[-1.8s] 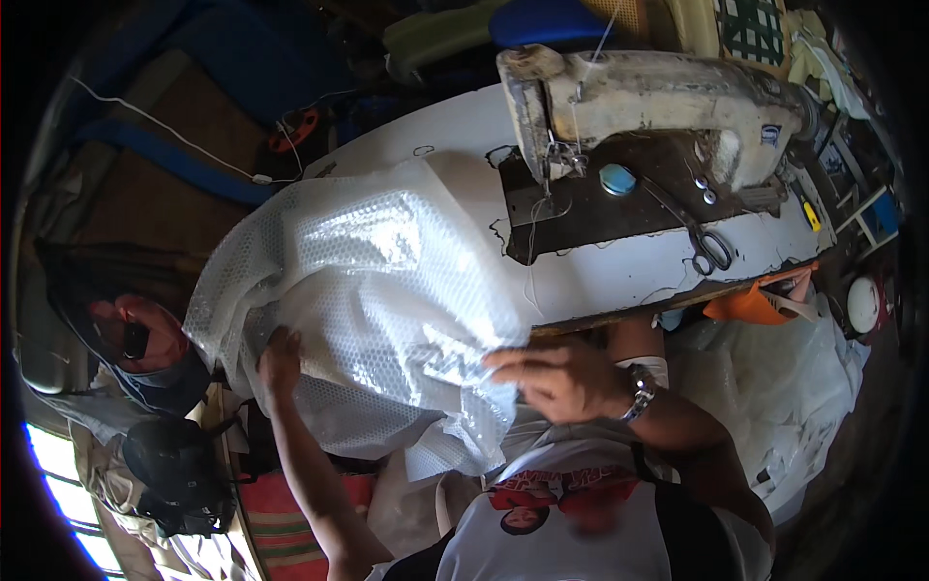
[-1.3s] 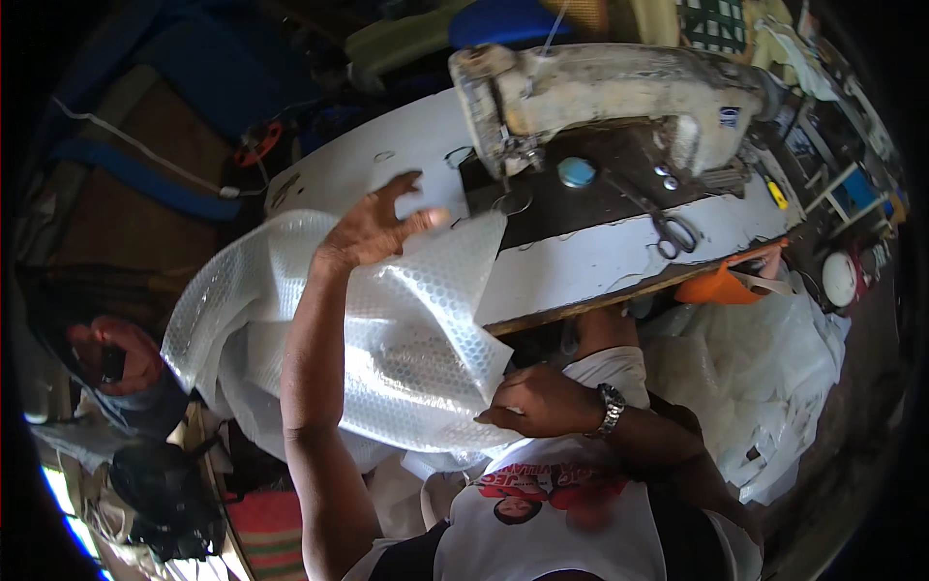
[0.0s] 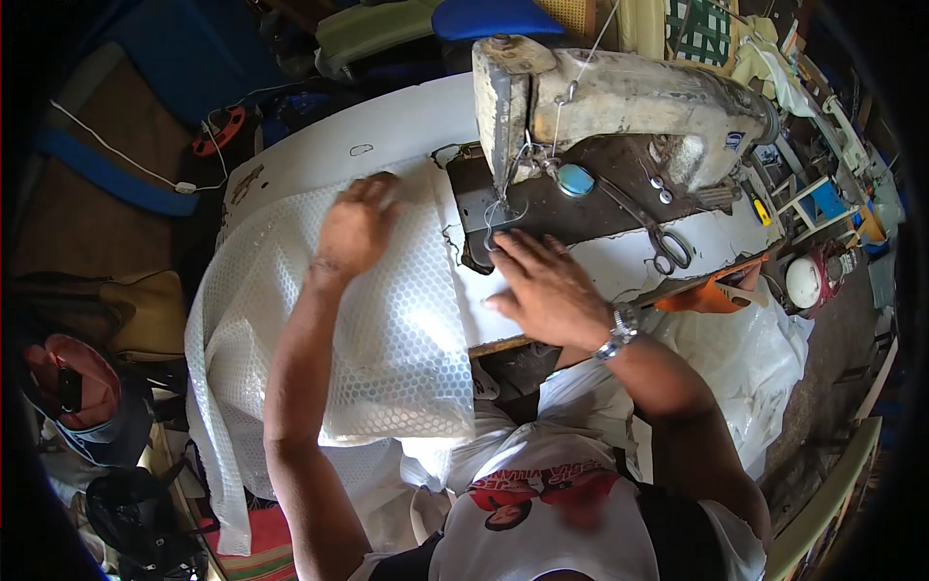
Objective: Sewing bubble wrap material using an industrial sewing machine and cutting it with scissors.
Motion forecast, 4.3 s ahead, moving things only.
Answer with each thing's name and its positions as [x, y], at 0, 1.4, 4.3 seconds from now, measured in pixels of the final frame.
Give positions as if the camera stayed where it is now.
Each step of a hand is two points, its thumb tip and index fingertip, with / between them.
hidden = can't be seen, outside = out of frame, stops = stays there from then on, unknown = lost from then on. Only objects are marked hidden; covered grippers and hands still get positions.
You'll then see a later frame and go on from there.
clear bubble wrap sheet: [363, 320] [346, 317] [378, 294]
left hand: [393, 210]/[394, 184] [419, 226]/[409, 197] [324, 240]/[320, 219]
right hand: [490, 295]/[495, 251] [487, 343]/[476, 308] [522, 398]/[519, 382]

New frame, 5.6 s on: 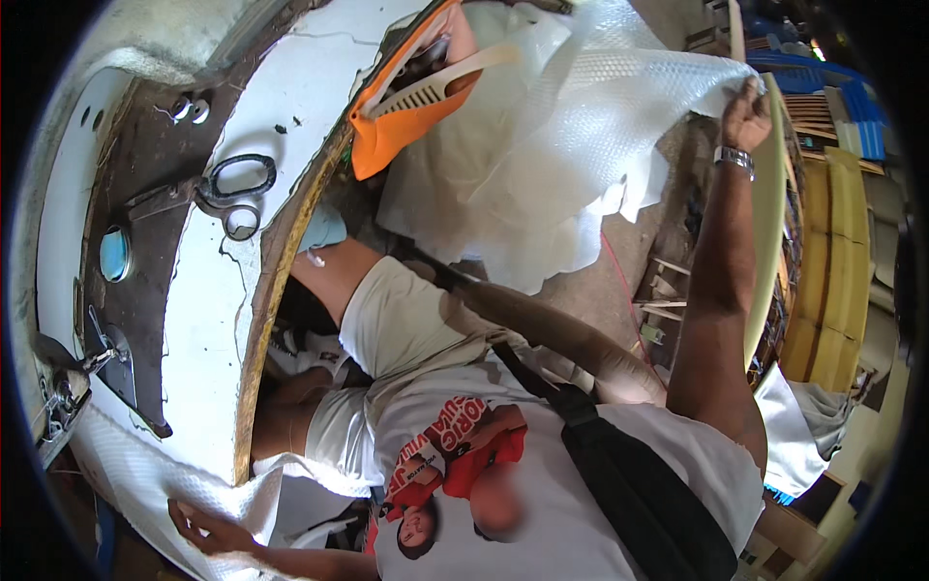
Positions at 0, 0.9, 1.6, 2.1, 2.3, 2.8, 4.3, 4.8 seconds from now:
clear bubble wrap sheet: [167, 487] outside stops
clear bubble wrap sheet: [595, 131] outside outside outside outside outside [167, 522] [204, 515]
left hand: [179, 508]/[170, 500] [363, 527]/[191, 488] unknown
right hand: [748, 80]/[737, 89] outside unknown

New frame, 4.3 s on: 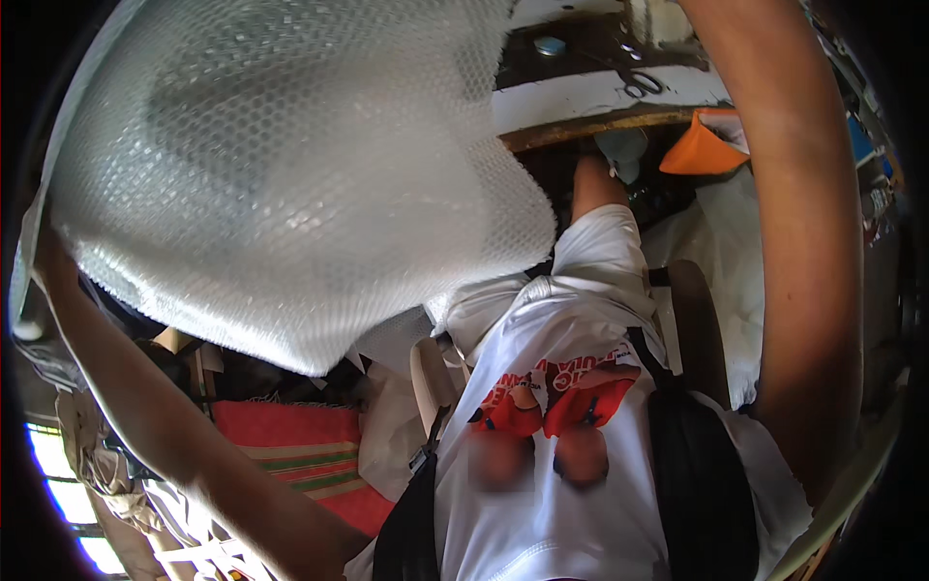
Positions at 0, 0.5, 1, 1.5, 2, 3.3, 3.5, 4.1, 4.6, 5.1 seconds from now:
clear bubble wrap sheet: [376, 213] [376, 213] [376, 213] [376, 213] [376, 213] [376, 213] [376, 213] [238, 113] [246, 113] [255, 114]
clear bubble wrap sheet: [290, 174] [321, 206] [325, 204] [380, 135] [267, 80] [373, 155] [376, 124] [380, 110] [394, 112] [398, 111]
left hand: [50, 203]/[49, 186] [86, 250]/[78, 255] [121, 258]/[107, 251] [373, 21]/outside [241, 8]/[241, 1] [368, 62]/[360, 59] [376, 44]/[369, 40] [403, 28]/[401, 24] [411, 18]/[410, 16] [400, 7]/[398, 5]

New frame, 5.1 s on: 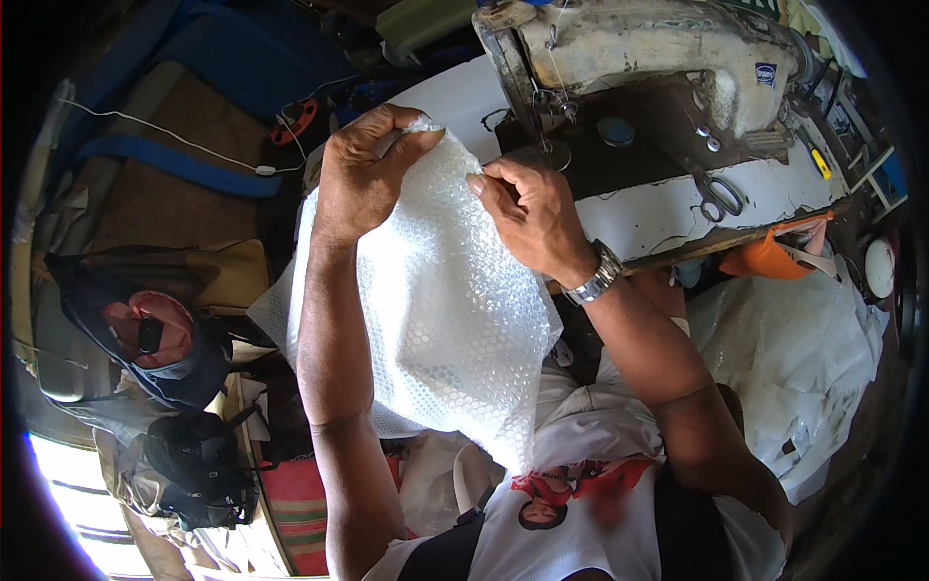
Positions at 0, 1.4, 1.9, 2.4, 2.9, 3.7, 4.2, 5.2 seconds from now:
clear bubble wrap sheet: [276, 312] [315, 281] [362, 292] [357, 286] [349, 283] [350, 273] [356, 265] [359, 284]
clear bubble wrap sheet: [436, 298] [455, 306] [507, 295] [507, 294] [493, 288] [495, 276] [499, 268] [509, 280]
left hand: [434, 139]/[431, 129] [444, 134]/[442, 127] [572, 189]/[553, 167] [557, 189]/[541, 157] [528, 182]/[534, 171] [523, 170]/[530, 159] [519, 171]/[534, 159] [526, 181]/[536, 159]
right hand: [473, 188]/[485, 192] [501, 242]/[521, 253] [602, 239]/[606, 217] [597, 202]/[572, 185] [580, 201]/[558, 179] [575, 192]/[555, 173] [582, 197]/[560, 175] [631, 261]/[615, 251]

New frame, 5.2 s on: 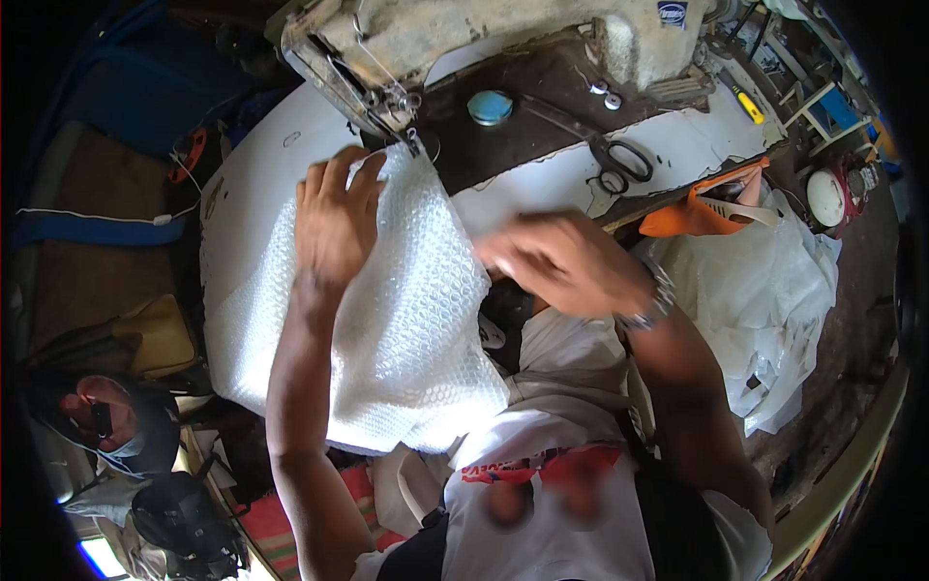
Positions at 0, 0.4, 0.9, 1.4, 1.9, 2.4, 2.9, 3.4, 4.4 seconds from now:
clear bubble wrap sheet: [237, 341] [240, 358] [225, 349] [224, 333] [235, 341] [222, 344] [220, 359] [226, 336] [227, 343]
clear bubble wrap sheet: [377, 305] [370, 291] [346, 290] [340, 280] [352, 281] [367, 302] [377, 296] [370, 279] [362, 263]
left hand: [378, 192]/[383, 165] [451, 317]/[444, 287] [449, 298]/[447, 274] [420, 291]/[416, 273] [451, 295]/[449, 274] [411, 195]/[405, 169] [382, 157]/[371, 145] [377, 146]/[371, 141] [343, 108]/[336, 102]
right hand: [504, 265]/[485, 254] [528, 255]/[519, 226] [476, 147]/[443, 120] [469, 194]/[424, 194] [482, 188]/[436, 183] [484, 243]/[442, 225] [486, 251]/[447, 232] [484, 235]/[437, 216] [445, 178]/[414, 154]

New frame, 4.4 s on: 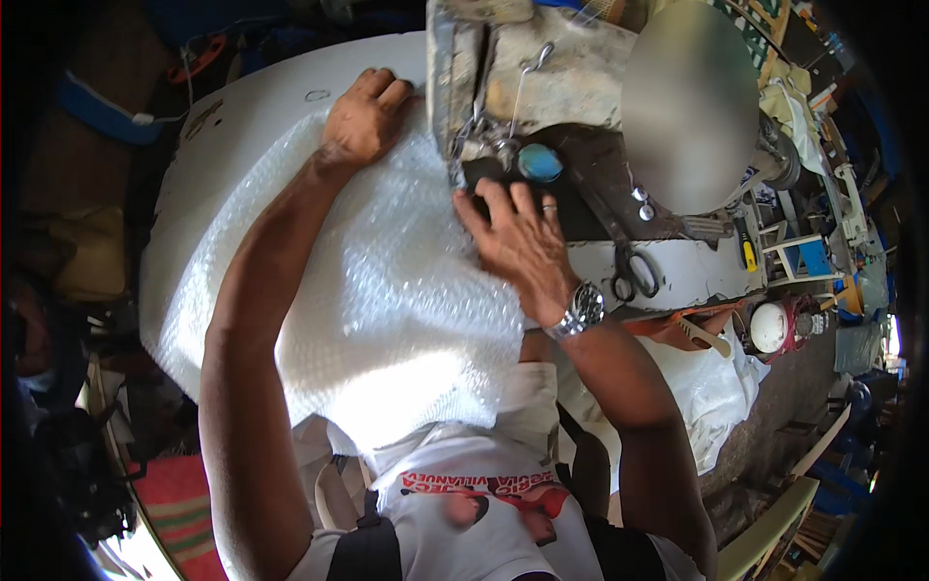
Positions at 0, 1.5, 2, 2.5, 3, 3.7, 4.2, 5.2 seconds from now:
clear bubble wrap sheet: [181, 320] [346, 131] [288, 443] [338, 370] [393, 376] hidden hidden hidden
clear bubble wrap sheet: [363, 283] [346, 308] [305, 304] [299, 261] [418, 405] [344, 326] [329, 300] [330, 292]
left hand: [410, 106]/[406, 94] [248, 148]/[240, 121] [177, 233]/[172, 218] [220, 220]/[220, 203] [400, 540]/[369, 499] [471, 493]/[454, 465] [462, 410]/[453, 390] [462, 406]/[456, 382]
right hand: [485, 234]/[465, 195] [431, 485]/[428, 472] [378, 501]/[374, 478] [376, 470]/[353, 438] [449, 456]/[461, 439] [457, 452]/[476, 443] [563, 215]/[568, 178] [492, 238]/[460, 212]

